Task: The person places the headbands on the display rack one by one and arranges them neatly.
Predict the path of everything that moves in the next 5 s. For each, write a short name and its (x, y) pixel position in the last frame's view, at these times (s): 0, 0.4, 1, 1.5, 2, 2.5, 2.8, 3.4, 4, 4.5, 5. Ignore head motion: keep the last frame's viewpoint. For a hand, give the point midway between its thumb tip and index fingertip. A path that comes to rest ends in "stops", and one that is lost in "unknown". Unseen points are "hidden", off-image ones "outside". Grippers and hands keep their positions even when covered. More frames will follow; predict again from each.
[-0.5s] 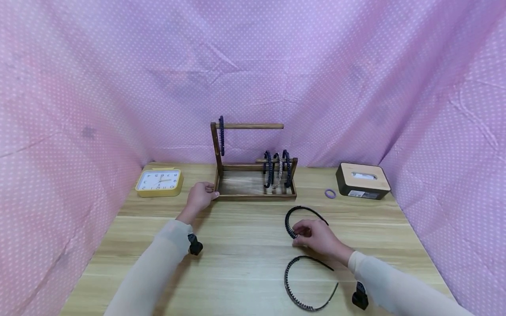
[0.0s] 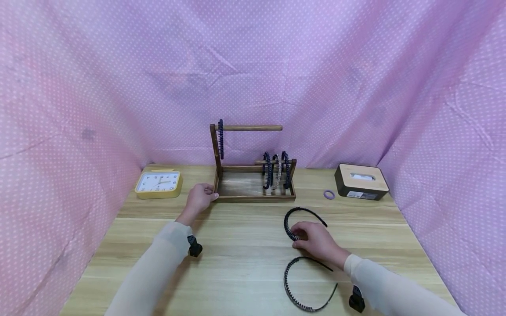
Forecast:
black toothed headband: (300, 225) (300, 224) (302, 217) (307, 211) (303, 172) (296, 136) (287, 130) (258, 133) (239, 134) (236, 135) (234, 137)
right hand: (290, 240) (292, 241) (298, 229) (308, 212) (309, 175) (299, 136) (289, 132) (257, 136) (237, 136) (234, 137) (230, 138)

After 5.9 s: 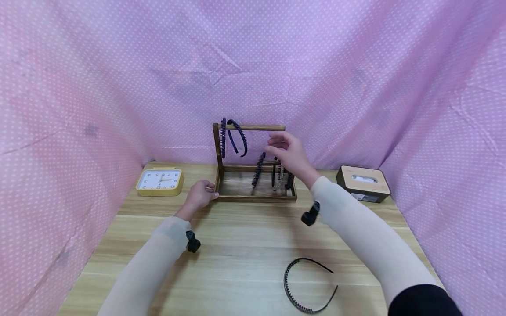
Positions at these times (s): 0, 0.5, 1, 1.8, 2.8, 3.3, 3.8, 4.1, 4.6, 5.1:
purple beaded headband: (308, 285) (308, 285) (308, 285) (308, 285) (307, 277) (305, 262) (312, 221) (318, 182) (304, 134) (284, 126)
right hand: (266, 142) (304, 199) (312, 269) (301, 307) (295, 308) (303, 287) (317, 244) (322, 198) (308, 141) (284, 132)

